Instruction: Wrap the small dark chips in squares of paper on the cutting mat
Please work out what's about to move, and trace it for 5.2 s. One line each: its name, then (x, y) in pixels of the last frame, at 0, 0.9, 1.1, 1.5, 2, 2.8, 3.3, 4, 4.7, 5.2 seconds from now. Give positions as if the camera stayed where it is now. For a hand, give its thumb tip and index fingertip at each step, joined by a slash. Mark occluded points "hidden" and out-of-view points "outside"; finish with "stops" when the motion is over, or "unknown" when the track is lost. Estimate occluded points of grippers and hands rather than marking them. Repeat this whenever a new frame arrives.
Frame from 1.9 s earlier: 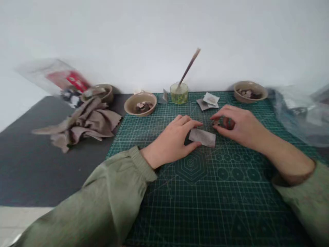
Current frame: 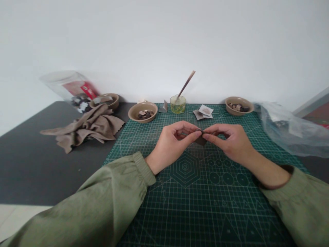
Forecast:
grey-brown paper square: (202, 137) (202, 144) (200, 143) (199, 145) (199, 146) (198, 146) (196, 141) (190, 129) (202, 124) (203, 127)
left hand: (204, 135)/(199, 132) (204, 139)/(201, 139) (201, 139)/(199, 140) (200, 140)/(200, 141) (197, 139)/(198, 141) (202, 140)/(201, 141) (196, 135)/(195, 137) (190, 120)/(186, 122) (201, 131)/(199, 122) (201, 133)/(198, 122)
right hand: (203, 136)/(201, 135) (204, 139)/(204, 140) (203, 139)/(203, 140) (202, 140)/(203, 140) (203, 142)/(203, 143) (205, 143)/(205, 143) (205, 143)/(205, 142) (205, 136)/(206, 131) (207, 132)/(205, 128) (208, 128)/(207, 128)

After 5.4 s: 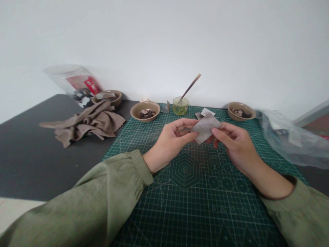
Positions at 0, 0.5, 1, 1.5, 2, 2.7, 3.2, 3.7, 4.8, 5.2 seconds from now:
grey-brown paper square: (206, 128) (200, 139) (198, 148) (199, 149) (205, 143) (201, 145) (201, 147) (200, 148) (204, 114) hidden
grey paper square with teal back: (199, 116) (199, 116) (199, 116) (199, 116) (199, 116) (199, 116) (199, 116) (199, 116) (199, 118) (200, 123)
left hand: (202, 135)/(200, 125) (201, 136)/(199, 131) (202, 133)/(199, 136) (203, 137)/(199, 132) (204, 141)/(201, 136) (203, 143)/(202, 142) (204, 146)/(204, 145) (202, 142)/(203, 145) (188, 134)/(191, 126) (193, 126)/(192, 123)
right hand: (210, 130)/(209, 134) (218, 129)/(203, 135) (205, 140)/(202, 140) (205, 143)/(205, 142) (208, 137)/(207, 136) (205, 142)/(206, 142) (204, 142)/(206, 143) (204, 145)/(205, 145) (204, 122)/(204, 119) (208, 122)/(206, 122)

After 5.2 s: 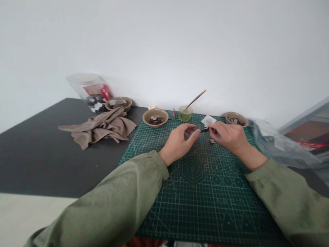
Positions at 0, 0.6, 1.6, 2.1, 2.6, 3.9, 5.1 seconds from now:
grey paper square with teal back: (205, 130) (207, 131) (210, 136) (214, 136) (208, 130) (209, 136) (205, 138)
left hand: (200, 132)/(198, 130) (206, 135)/(198, 136) (200, 136)/(203, 136) (204, 133)/(204, 127) (207, 136)/(201, 135) (211, 140)/(203, 141) (211, 139)/(208, 141)
right hand: (211, 129)/(209, 129) (216, 139)/(213, 132) (223, 131)/(216, 127) (219, 137)/(219, 137) (219, 136)/(216, 133) (216, 136)/(219, 136) (213, 142)/(214, 141)

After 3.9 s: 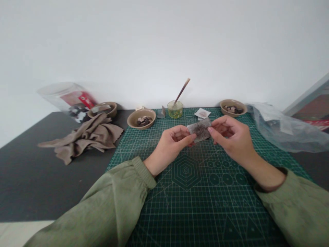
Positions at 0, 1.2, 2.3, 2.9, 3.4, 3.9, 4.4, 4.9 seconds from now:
grey paper square with teal back: (199, 130) (194, 134) (201, 124) (157, 106) hidden hidden hidden (161, 108)
small folded grey paper: (163, 111) (163, 111) (163, 111) (163, 111) (163, 111) (162, 112) (161, 112) (171, 104)
clear plastic bag of papers: (285, 128) (285, 128) (285, 128) (285, 128) (285, 128) (285, 128) (285, 128) (294, 126)
left hand: (200, 136)/(192, 138) (199, 135)/(199, 137) (200, 140)/(189, 135) (195, 145)/(194, 143) (194, 144)/(195, 142) stops
right hand: (208, 130)/(211, 129) (204, 137)/(204, 137) (205, 127)/(205, 125) (158, 101)/(158, 104) (162, 102)/(159, 104) (162, 125)/(165, 118) (161, 113)/(165, 109) (163, 92)/(171, 98)

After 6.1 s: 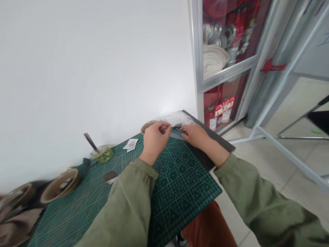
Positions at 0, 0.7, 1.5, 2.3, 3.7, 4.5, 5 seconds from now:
blue paper square: (176, 132) (178, 132) hidden (195, 147) (199, 172) (147, 200) (147, 201)
brown printed paper square: hidden hidden (187, 140) (194, 143) (186, 153) (198, 146) (197, 136)
clear plastic bag of papers: (180, 123) (179, 124) (179, 126) (185, 128) stops
left hand: (170, 127)/(169, 127) (170, 128)/(170, 129) (172, 135)/(173, 135) (188, 150)/(188, 141) (186, 173)/(185, 167) (143, 206)/(143, 191) (143, 206)/(143, 192)
right hand: (183, 135)/(181, 132) (185, 134)/(183, 135) (197, 145)/(196, 146) (204, 150)/(201, 150) (213, 188)/(210, 186) (196, 151)/(199, 140) (190, 142)/(196, 132)

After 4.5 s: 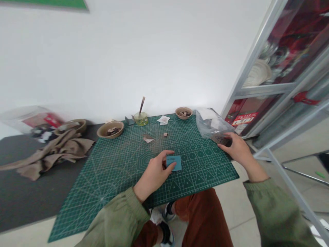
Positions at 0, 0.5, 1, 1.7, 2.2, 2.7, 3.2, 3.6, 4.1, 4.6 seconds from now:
blue paper square: (174, 163) (174, 163) (174, 163) (175, 161) (172, 144) (162, 122) stops
brown printed paper square: (221, 139) (222, 132) hidden hidden hidden hidden hidden hidden hidden hidden
left hand: (176, 163)/(175, 154) (176, 163)/(175, 155) (176, 163)/(175, 155) (175, 162)/(174, 153) (165, 160)/(162, 145) (143, 145)/(143, 135) (142, 145)/(143, 134) (143, 146)/(146, 136) stops
right hand: (219, 143)/(224, 135) (215, 134)/(222, 128) (210, 124)/(215, 118) (221, 134)/(220, 134) (172, 146)/(178, 148) (171, 115)/(171, 116) (162, 131)/(167, 129) (164, 136)/(166, 134) (162, 126)/(160, 120) (162, 126)/(160, 120)

